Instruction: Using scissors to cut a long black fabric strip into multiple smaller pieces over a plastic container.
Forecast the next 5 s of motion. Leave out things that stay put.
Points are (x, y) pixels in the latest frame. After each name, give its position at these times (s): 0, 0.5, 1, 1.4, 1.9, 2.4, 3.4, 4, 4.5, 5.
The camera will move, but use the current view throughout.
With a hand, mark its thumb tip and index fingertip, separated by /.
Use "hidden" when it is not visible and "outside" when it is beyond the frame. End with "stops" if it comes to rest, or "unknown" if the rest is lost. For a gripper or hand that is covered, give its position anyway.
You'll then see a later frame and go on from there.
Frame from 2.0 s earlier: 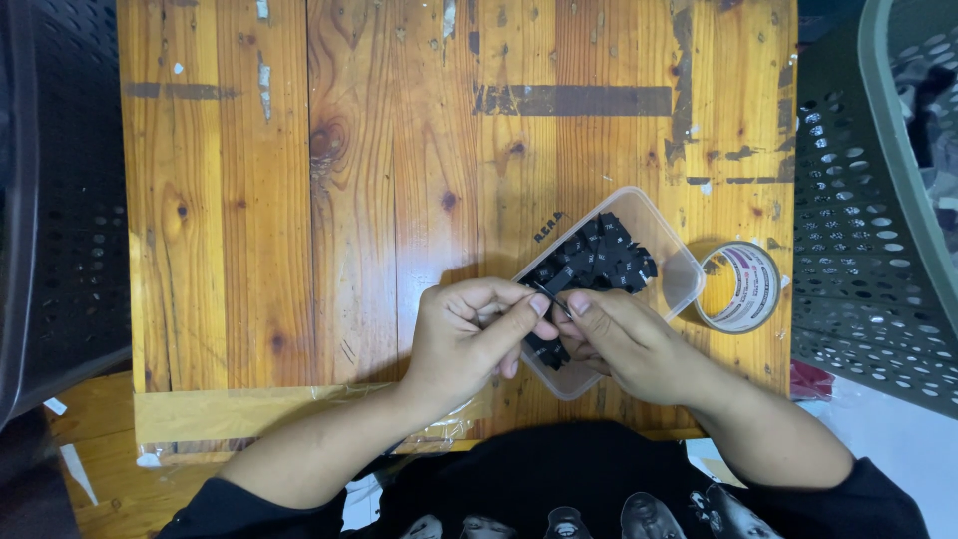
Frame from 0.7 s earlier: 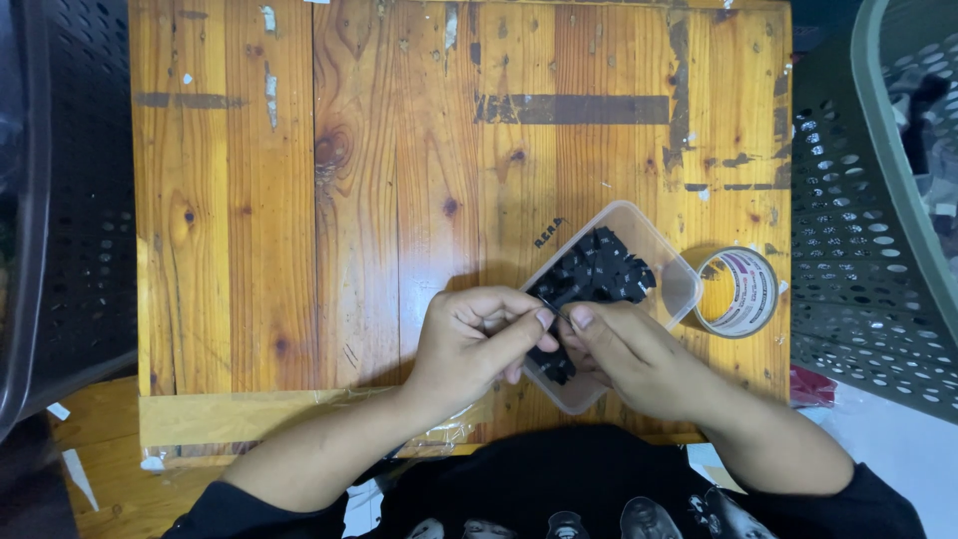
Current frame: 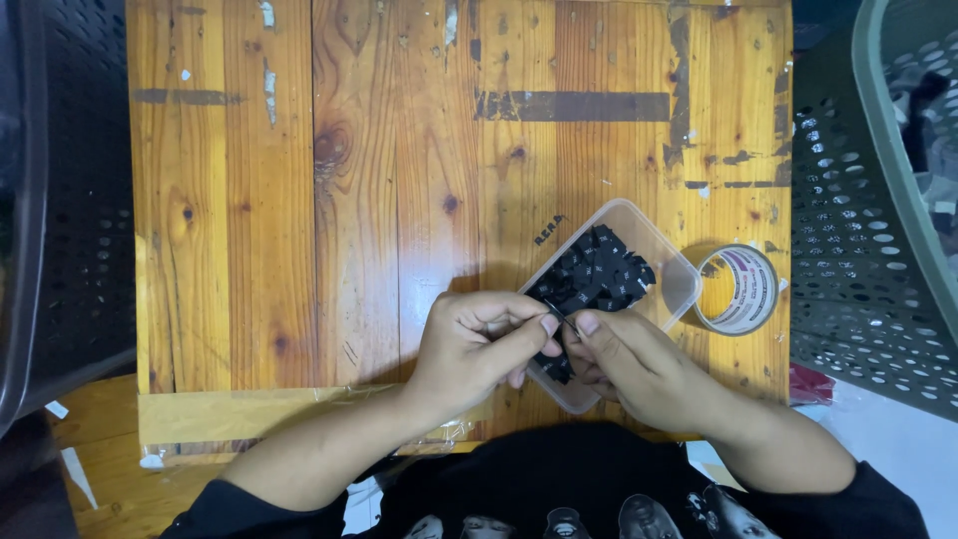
small black thread scissors: (569, 322) (569, 325) (567, 323) (624, 300) (639, 307) (657, 272) (573, 317) stops
long black fabric strip: (549, 313) (548, 313) (549, 313) (557, 311) (567, 322) (570, 312) (549, 302) stops
left hand: (548, 321)/(563, 335) (547, 321)/(561, 333) (546, 321)/(558, 331) (550, 316)/(566, 322) (568, 331)/(577, 341) (558, 329)/(569, 325) (548, 313)/(557, 309) stops
right hand: (583, 317)/(573, 383) (583, 318)/(571, 381) (581, 319)/(564, 379) (627, 302)/(585, 326) (573, 324)/(573, 309) (605, 288)/(601, 285) (586, 299)/(583, 365) (578, 298)/(586, 364) stops

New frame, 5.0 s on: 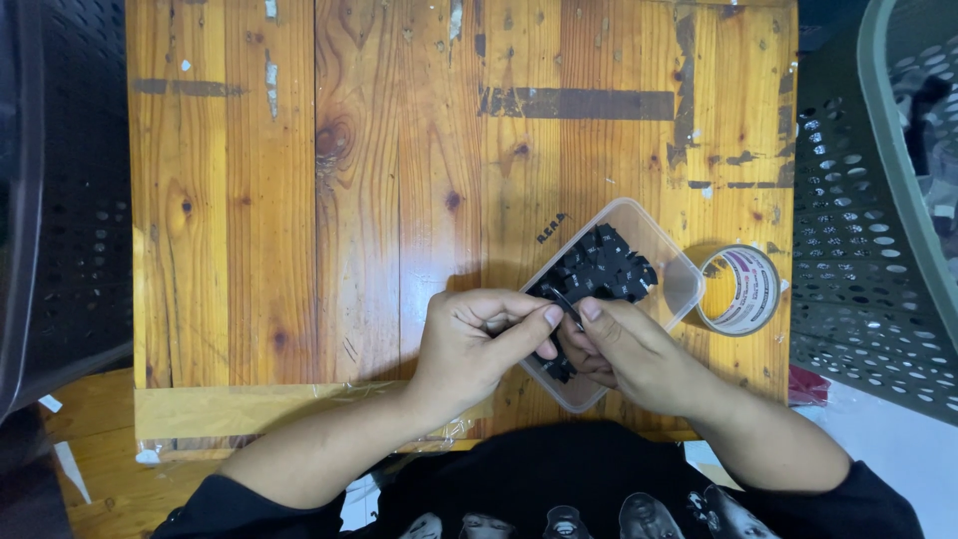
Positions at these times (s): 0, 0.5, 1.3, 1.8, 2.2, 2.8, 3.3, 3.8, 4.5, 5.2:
small black thread scissors: (573, 314) (584, 310) (660, 269) (591, 315) (579, 317) (574, 315) (573, 314) (574, 315) (573, 315) (575, 331)
long black fabric strip: (554, 304) (556, 303) (574, 309) (544, 277) (552, 299) (549, 299) (548, 299) (551, 302) (552, 301) (529, 325)
clear plastic container of black pieces: (602, 302) (602, 302) (602, 302) (602, 302) (602, 302) (602, 302) (602, 302) (602, 302) (602, 302) (607, 329)
left hand: (555, 311)/(568, 307) (552, 309)/(566, 309) (562, 325)/(576, 321) (538, 295)/(542, 284) (550, 309)/(559, 301) (549, 308)/(557, 301) (548, 310)/(557, 302) (552, 314)/(560, 306) (552, 314)/(564, 306) (560, 321)/(573, 327)
right hand: (583, 299)/(588, 368) (604, 292)/(589, 353) (606, 290)/(604, 284) (605, 294)/(568, 339) (593, 299)/(579, 357) (589, 299)/(586, 359) (587, 299)/(587, 360) (587, 299)/(588, 362) (587, 302)/(587, 366) (592, 332)/(582, 383)

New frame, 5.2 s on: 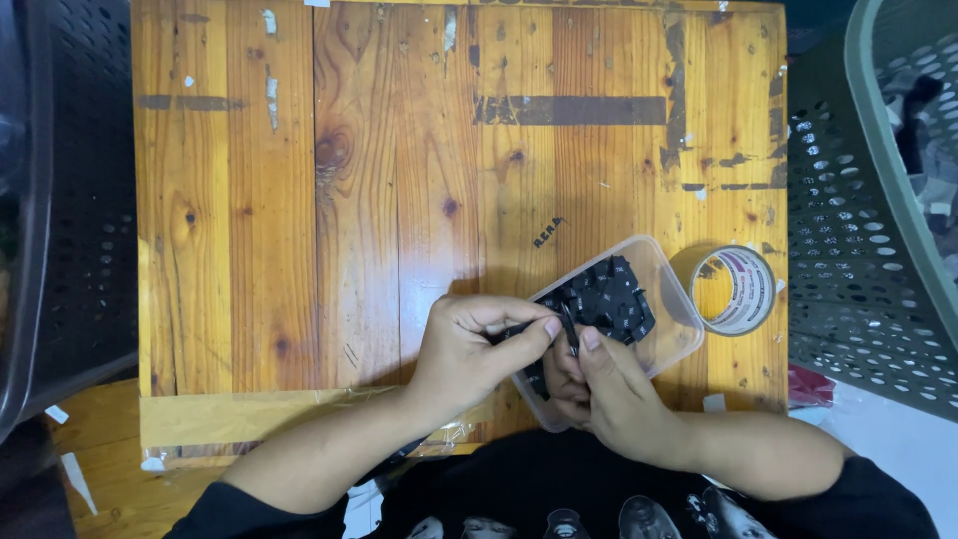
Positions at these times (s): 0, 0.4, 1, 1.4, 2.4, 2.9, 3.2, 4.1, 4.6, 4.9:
small black thread scissors: (570, 332) (571, 334) (644, 306) (620, 305) (631, 308) (591, 337) (588, 334) (573, 321) stops
long black fabric strip: (524, 326) (526, 327) (501, 314) (565, 313) (527, 295) (553, 303) stops
clear plastic container of black pieces: (602, 329) (605, 331) (592, 268) (599, 250) stops
left hand: (554, 322)/(566, 327) (561, 323)/(571, 338) (537, 300)/(549, 296) (554, 324)/(570, 322) (535, 301)/(542, 291) (550, 310)/(558, 307) (550, 311)/(560, 305) (547, 311)/(558, 309) (549, 315)/(561, 315) (550, 315)/(560, 317)
right hand: (587, 333)/(578, 383) (586, 335)/(577, 386) (659, 301)/(613, 318) (562, 322)/(564, 301) (645, 286)/(585, 312) (597, 307)/(567, 362) (592, 309)/(581, 365) (587, 306)/(591, 366) stops

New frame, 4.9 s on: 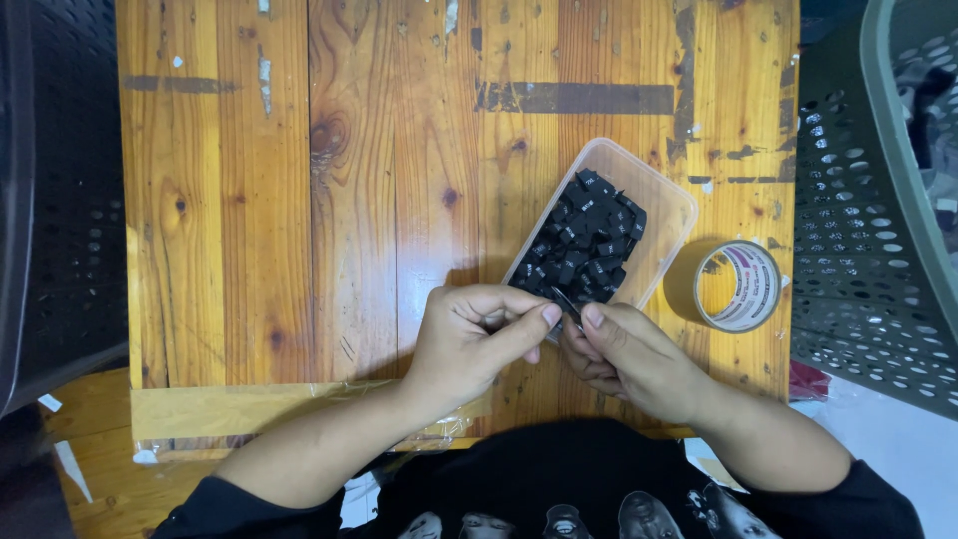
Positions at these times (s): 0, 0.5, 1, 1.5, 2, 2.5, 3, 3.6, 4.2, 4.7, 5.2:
small black thread scissors: (575, 316) (640, 301) (717, 264) (791, 176) (745, 170) (754, 219) (736, 198) (727, 255) (705, 215) (627, 240) (548, 310)
long black fabric strip: (552, 304) (571, 313) (575, 314) (561, 290) (448, 396) (446, 385) (443, 381) (400, 404) (565, 262) (429, 385) (471, 278)
clear plastic container of black pieces: (599, 244) (599, 244) (599, 244) (599, 244) (630, 257) (628, 255) (623, 247) (640, 190) (640, 190) (564, 203) (514, 163)
left hand: (553, 312)/(563, 314) (562, 315)/(576, 322) (564, 324)/(576, 325) (554, 290)/(561, 291) (561, 301)/(580, 301) (549, 276)/(567, 281) (547, 266)/(559, 266) (528, 255)/(540, 261) (548, 277)/(558, 277) (539, 257)/(547, 254) (514, 263)/(518, 263)
right hand: (587, 304)/(594, 364) (577, 314)/(579, 296) (665, 256)/(660, 259) (744, 174)/(777, 206) (710, 203)/(731, 202) (676, 198)/(734, 236) (676, 191)/(731, 219) (755, 258)/(677, 257) (674, 232)/(683, 247) (594, 252)/(614, 245) (562, 300)/(535, 325)

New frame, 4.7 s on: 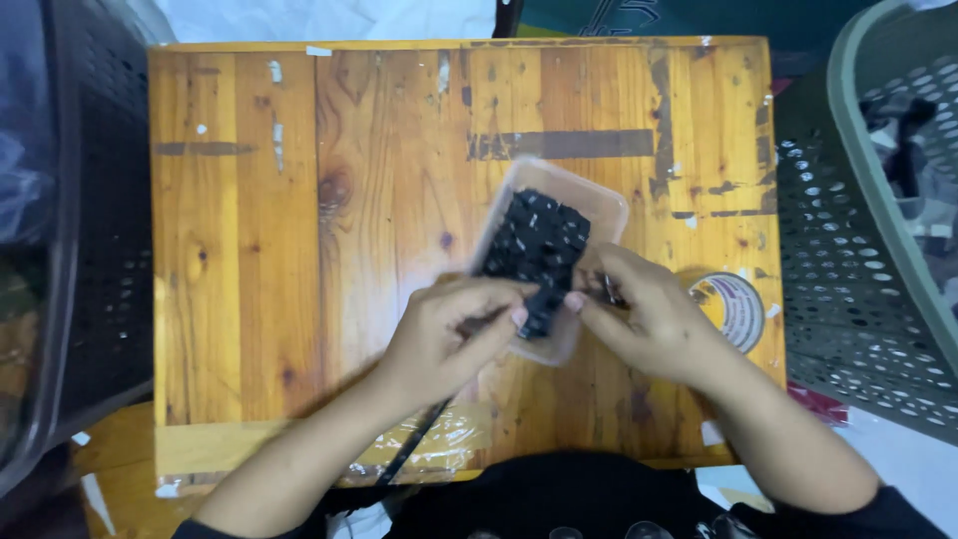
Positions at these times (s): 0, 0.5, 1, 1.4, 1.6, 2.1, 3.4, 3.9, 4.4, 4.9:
small black thread scissors: (606, 289) (537, 354) (544, 342) (538, 334) (534, 331) (531, 334) (532, 336) (532, 337) (559, 305) (586, 308)
long black fabric strip: (419, 433) (459, 330) (467, 384) (469, 385) (468, 384) (469, 391) (470, 392) (468, 397) (478, 297) (429, 424)
clear plastic container of black pieces: (543, 259) (501, 219) stops
left hand: (519, 311)/(527, 307) (498, 315)/(503, 315) (503, 310)/(507, 312) (504, 317)/(508, 319) (499, 317)/(505, 317) (498, 318)/(506, 318) (497, 322)/(505, 323) (495, 321)/(504, 322) (475, 306)/(485, 309) (493, 321)/(505, 320)
right hand: (576, 300)/(594, 293) (548, 345)/(525, 368) (556, 322)/(526, 361) (548, 315)/(529, 365) (544, 310)/(530, 362) (539, 312)/(532, 365) (542, 315)/(540, 367) (539, 315)/(541, 368) (566, 307)/(535, 313) (569, 334)/(546, 317)

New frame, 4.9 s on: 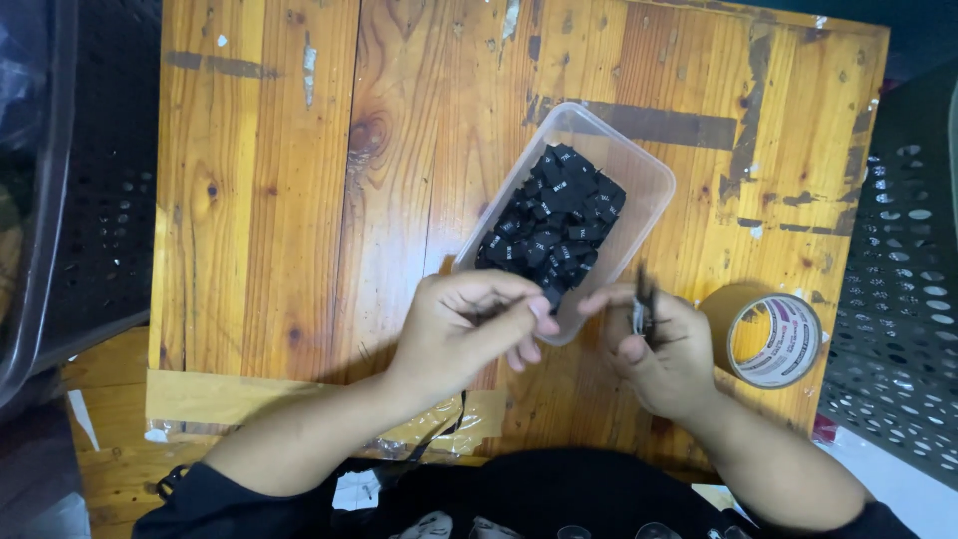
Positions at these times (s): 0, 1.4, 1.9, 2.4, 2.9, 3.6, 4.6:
small black thread scissors: (642, 307) (587, 338) (580, 329) (578, 326) (578, 326) (601, 286) (678, 287)
long black fabric strip: (457, 413) (555, 295) (554, 296) (551, 297) (550, 300) (485, 300) (584, 323)
left hand: (542, 309)/(554, 310) (546, 303)/(556, 303) (551, 304)/(561, 304) (549, 303)/(559, 306) (550, 307)/(560, 307) (530, 294)/(543, 295) (562, 349)/(578, 339)
right hand: (620, 334)/(590, 309) (605, 313)/(566, 370) (601, 307)/(575, 369) (595, 305)/(583, 367) (594, 303)/(582, 367) (618, 298)/(601, 315) (626, 298)/(617, 295)

